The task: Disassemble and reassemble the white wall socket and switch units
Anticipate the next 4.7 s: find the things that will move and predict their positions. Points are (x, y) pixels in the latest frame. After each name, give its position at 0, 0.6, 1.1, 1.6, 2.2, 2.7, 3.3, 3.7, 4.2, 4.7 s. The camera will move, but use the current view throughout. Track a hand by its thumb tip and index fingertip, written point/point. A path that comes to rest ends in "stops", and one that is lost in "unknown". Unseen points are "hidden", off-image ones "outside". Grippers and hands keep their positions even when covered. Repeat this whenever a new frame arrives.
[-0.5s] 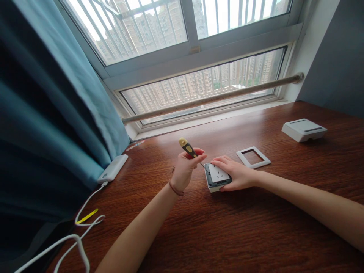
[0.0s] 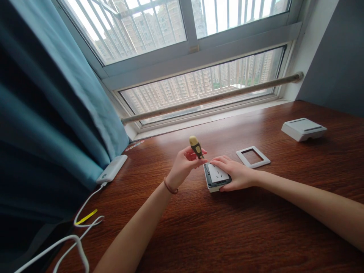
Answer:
yellow and black screwdriver: (198, 152) (196, 148) (192, 152) (196, 148) (189, 153) (194, 151) (199, 147) (191, 151) (199, 147) (194, 150)
left hand: (208, 160)/(206, 155) (200, 154)/(203, 147) (207, 159)/(204, 151) (202, 155)/(203, 144) (204, 154)/(201, 145) (206, 157)/(204, 147) (203, 155)/(203, 145) (205, 156)/(202, 151) (204, 155)/(202, 148) (207, 157)/(203, 151)

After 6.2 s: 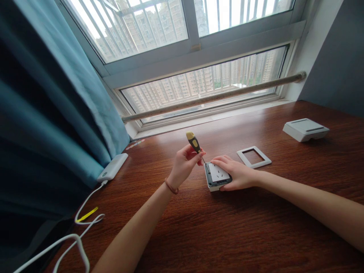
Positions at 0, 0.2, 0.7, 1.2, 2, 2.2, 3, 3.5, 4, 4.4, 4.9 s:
yellow and black screwdriver: (196, 147) (196, 149) (197, 150) (196, 150) (195, 148) (195, 148) (189, 154) (189, 154) (188, 154) (190, 155) (197, 149)
left hand: (206, 154)/(203, 152) (206, 156)/(201, 153) (207, 156)/(203, 147) (208, 158)/(198, 151) (205, 155)/(202, 150) (206, 157)/(200, 152) (206, 156)/(198, 161) (206, 156)/(198, 161) (205, 156)/(197, 161) (206, 157)/(199, 161) (208, 159)/(207, 153)

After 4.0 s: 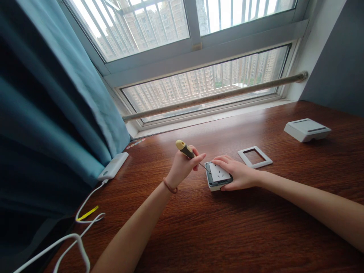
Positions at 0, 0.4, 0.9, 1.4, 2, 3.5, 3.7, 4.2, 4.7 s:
yellow and black screwdriver: (189, 153) (191, 154) (198, 149) (199, 154) (200, 150) (188, 152) (196, 163) (219, 180) (224, 161)
left hand: (206, 155)/(198, 160) (207, 156)/(200, 161) (210, 159)/(208, 153) (213, 161)/(205, 150) (210, 160)/(202, 153) (205, 154)/(192, 155) (205, 155)/(201, 158) (213, 166)/(215, 159) (210, 176)/(209, 171)

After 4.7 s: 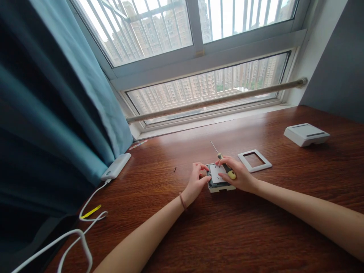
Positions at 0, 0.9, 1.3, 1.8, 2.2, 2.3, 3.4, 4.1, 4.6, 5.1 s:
yellow and black screwdriver: (224, 164) (223, 163) (223, 163) (223, 164) (222, 164) (223, 164) (223, 164) (223, 164) (226, 161) (261, 153)
small dark screw: hidden (210, 172) (207, 169) (178, 162) (178, 167) stops
left hand: (210, 178)/(209, 173) (209, 171)/(210, 173) (206, 168)/(207, 169) (179, 159)/(179, 161) (178, 163)/(178, 165) (179, 163)/(178, 165) (177, 165)/(176, 167) (177, 163)/(175, 165) (216, 186)/(210, 161) (218, 189)/(214, 165)
right hand: (220, 175)/(218, 166) (220, 175)/(218, 165) (221, 175)/(218, 166) (220, 175)/(218, 166) (221, 175)/(218, 166) (221, 175)/(218, 166) (221, 175)/(218, 166) (221, 175)/(218, 166) (223, 170)/(220, 161) (259, 143)/(253, 152)

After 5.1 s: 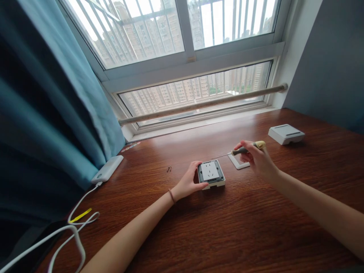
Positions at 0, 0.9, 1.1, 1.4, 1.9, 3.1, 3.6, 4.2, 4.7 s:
yellow and black screwdriver: (243, 150) (252, 166) (251, 165) (253, 164) (255, 167) (249, 166) (245, 175) (246, 170) (246, 178)
white socket module with grey frame: (210, 171) (208, 172) (208, 171) (208, 171) (208, 171) (195, 166) (228, 198) (226, 189) (228, 202)
left hand: (208, 186)/(205, 163) (210, 187)/(205, 164) (209, 187)/(205, 164) (210, 186)/(204, 163) (209, 184)/(205, 164) (194, 182)/(196, 164) (213, 192)/(238, 196) (214, 199)/(238, 197) (233, 231)/(223, 184)
right hand: (242, 141)/(237, 149) (248, 159)/(246, 167) (248, 158)/(246, 165) (249, 158)/(248, 165) (248, 164)/(246, 170) (244, 171)/(241, 162) (238, 186)/(238, 177) (239, 182)/(242, 172) (244, 190)/(241, 185)

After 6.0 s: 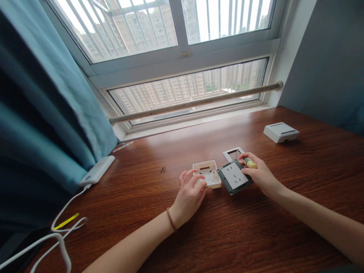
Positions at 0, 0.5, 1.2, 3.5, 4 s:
yellow and black screwdriver: (246, 159) (245, 161) (240, 170) (249, 161) (244, 157)
white socket module with grey frame: (234, 176) (234, 178) (226, 181) stops
white socket back box: (207, 174) (206, 174) (198, 166) (126, 165) (128, 162)
left hand: (204, 188)/(208, 187) (203, 185)/(206, 186) (190, 178)/(193, 178) (138, 166)/(117, 169) (138, 160)/(108, 164)
right hand: (241, 171)/(240, 160) (242, 173)/(239, 162) (237, 177)/(232, 170) (239, 166)/(240, 159) (241, 167)/(240, 161)

